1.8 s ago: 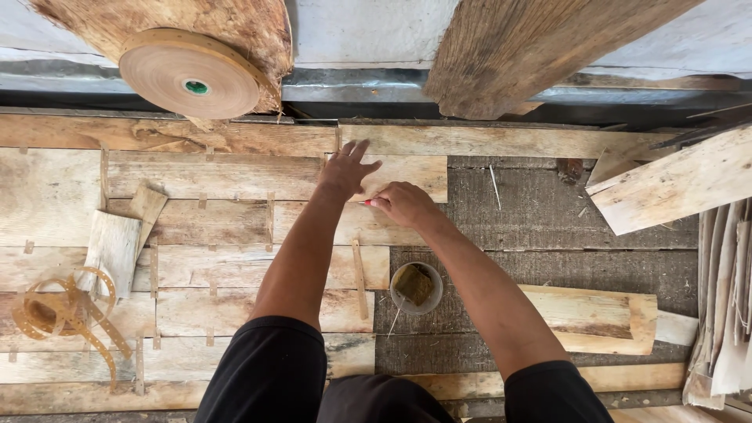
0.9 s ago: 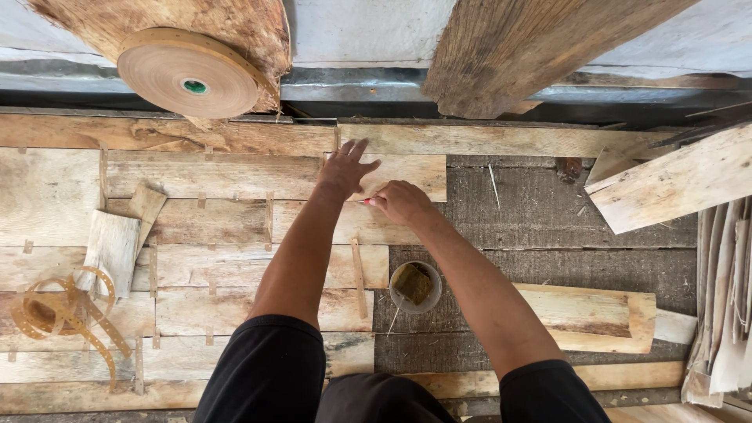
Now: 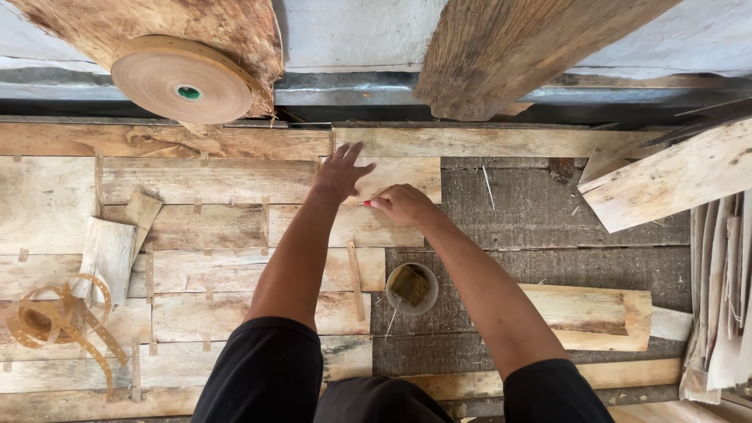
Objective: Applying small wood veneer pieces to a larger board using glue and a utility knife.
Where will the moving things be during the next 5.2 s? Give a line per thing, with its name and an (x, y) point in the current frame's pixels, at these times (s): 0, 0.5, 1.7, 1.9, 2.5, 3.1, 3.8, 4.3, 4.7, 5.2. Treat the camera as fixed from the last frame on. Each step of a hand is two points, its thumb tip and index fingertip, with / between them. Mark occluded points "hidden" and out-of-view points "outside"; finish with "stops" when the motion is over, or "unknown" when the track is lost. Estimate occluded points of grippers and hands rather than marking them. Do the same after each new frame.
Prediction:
red utility knife: (370, 203) (369, 203) (367, 201) (372, 203) (380, 203) (388, 201) (394, 202) (395, 200) (401, 200) (431, 202)
right hand: (373, 203)/(373, 204) (373, 204)/(375, 207) (371, 202)/(379, 205) (372, 203)/(382, 204) (382, 202)/(392, 203) (390, 202)/(400, 204) (394, 201)/(407, 205) (396, 202)/(405, 204) (400, 201)/(411, 204) (432, 201)/(443, 206)

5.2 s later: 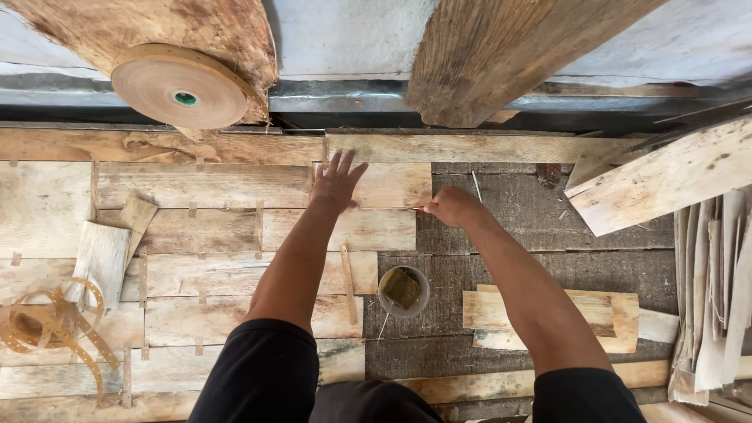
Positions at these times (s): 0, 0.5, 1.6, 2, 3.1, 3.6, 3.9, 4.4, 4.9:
red utility knife: (423, 209) (447, 215) (418, 253) stops
long thin veneer sliver: hidden hidden (373, 210) (373, 210) (443, 198) stops
left hand: (358, 210)/(367, 162) (356, 207)/(365, 166) (333, 212)/(349, 196) (344, 212)/(353, 201) (359, 231)/(356, 200) (357, 232)/(356, 201) (357, 233)/(355, 200) (358, 232)/(355, 200) (367, 242)/(358, 212)
right hand: (425, 208)/(436, 213) (449, 215)/(456, 224) (398, 218)/(400, 213) (401, 214)/(402, 210) (448, 233)/(450, 218) (417, 221)/(436, 201) (416, 219)/(434, 199) (415, 224)/(435, 201) (417, 228)/(432, 208)

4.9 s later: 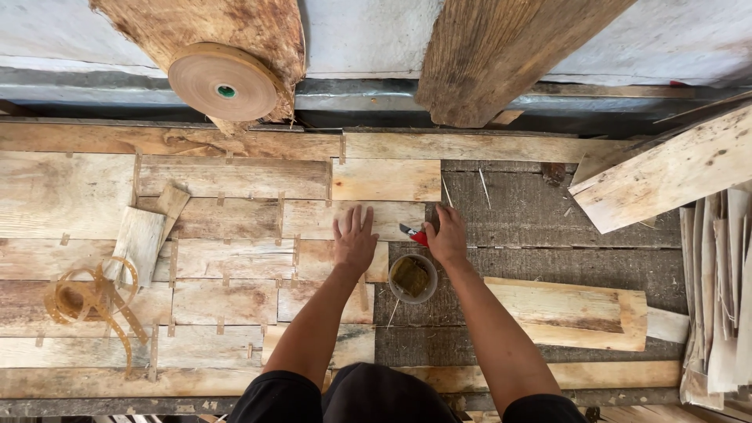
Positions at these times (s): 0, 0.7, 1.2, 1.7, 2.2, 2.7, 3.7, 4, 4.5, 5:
short strip of brown paper tape: (363, 288) (363, 288) (363, 288) (361, 281) (353, 271) (345, 279) (355, 223) (379, 219) (411, 208) (463, 183)
long thin veneer sliver: (448, 195) (448, 195) (448, 195) (448, 195) (448, 195) (448, 195) (448, 195) (444, 188) (451, 203) (547, 164)
left hand: (377, 235)/(370, 207) (376, 271)/(357, 267) (367, 275)/(360, 276) (360, 269)/(356, 275) (353, 260)/(360, 266) (354, 261)/(355, 263) (359, 242)/(359, 247) (371, 232)/(368, 234) (388, 226)/(384, 227) (415, 206)/(414, 203)
right hand: (426, 223)/(439, 205) (424, 249)/(432, 250) (431, 269)/(434, 257) (423, 263)/(428, 250) (372, 274)/(369, 262) (378, 265)/(376, 253) (373, 222)/(374, 222) (447, 202)/(442, 198) (459, 207)/(462, 206) (531, 166)/(547, 168)

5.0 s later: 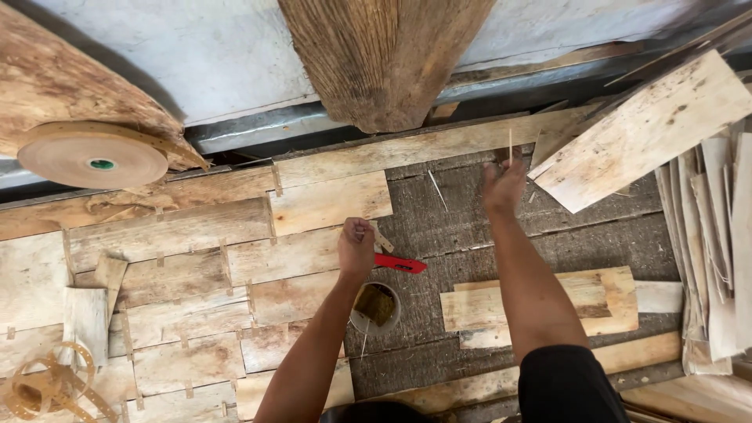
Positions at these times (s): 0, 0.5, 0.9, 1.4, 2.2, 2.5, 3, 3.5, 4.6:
short strip of brown paper tape: (378, 237) (366, 251) (360, 252) (354, 258) (325, 288) (312, 330) (306, 359) (317, 367) (320, 351)
long thin veneer sliver: (510, 153) (505, 144) (470, 179) (443, 158) (370, 291) (339, 348) outside hidden hidden
short white veneer sliver: (438, 190) (438, 190) (438, 190) (430, 176) hidden hidden hidden hidden hidden
left hand: (369, 228)/(368, 226) (368, 248)/(365, 243) (361, 250)/(361, 246) (354, 259)/(354, 253) (331, 301)/(330, 295) (318, 342)/(311, 325) (309, 381)/(314, 371) (317, 382)/(322, 376) (325, 365)/(331, 362)
right hand: (488, 164)/(506, 163) (499, 159)/(508, 152) (464, 177)/(464, 179) (435, 172)/(442, 169) (382, 245)/(390, 250) (348, 359)/(363, 361) outside (376, 354)/(383, 328) (370, 334)/(369, 329)

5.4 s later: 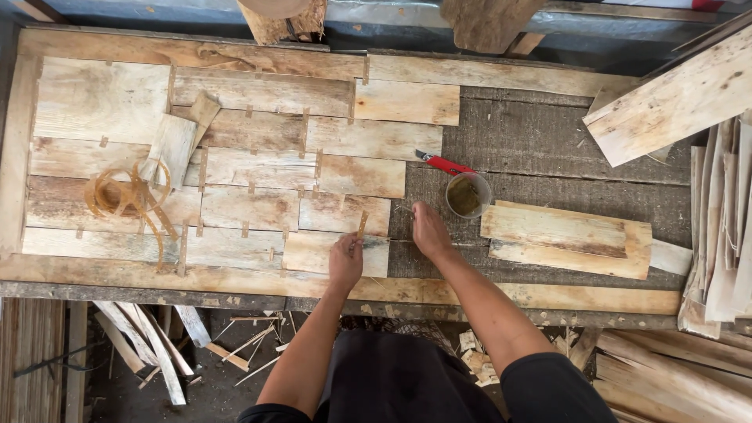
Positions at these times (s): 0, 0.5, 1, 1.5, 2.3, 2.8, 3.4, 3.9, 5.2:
red utility knife: (444, 163) (444, 163) (444, 163) (444, 163) (435, 161) (410, 154) (403, 220) (404, 235) (394, 262)
short strip of brown paper tape: (361, 228) (344, 230) (341, 232) (339, 227) (331, 219) stops
left hand: (359, 239)/(361, 240) (348, 240)/(351, 241) (342, 249)/(338, 240) (331, 244)/(326, 233) (361, 245)/(357, 228) (360, 247)/(356, 228) (352, 257)/(357, 240) (356, 271)/(355, 236) (353, 279)/(359, 240)
right hand: (415, 214)/(415, 213) (399, 213)/(402, 209) (388, 258)/(385, 256) (389, 265)/(390, 261) (449, 167)/(449, 159) (415, 158)/(419, 155) (403, 228)/(412, 221) (391, 248)/(412, 233) (379, 295)/(399, 255)

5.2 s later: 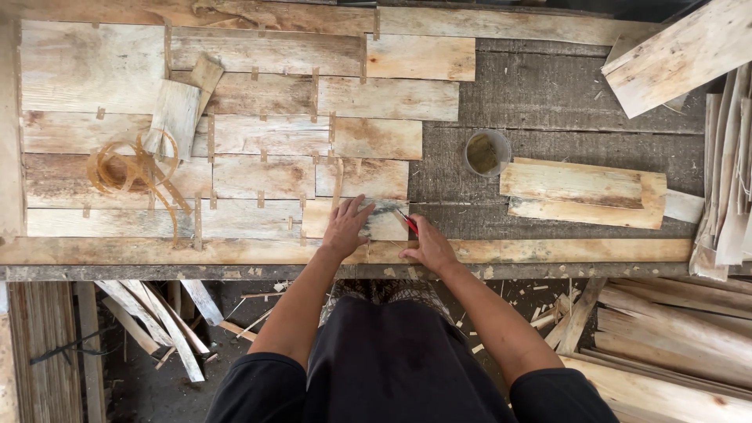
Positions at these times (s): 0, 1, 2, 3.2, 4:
red utility knife: (410, 223) (416, 214) (403, 187) (392, 193) (373, 198)
right hand: (397, 257)/(413, 216) (401, 227)/(420, 219) (400, 197)/(407, 193) (398, 193)/(393, 188) (379, 199)/(374, 198)

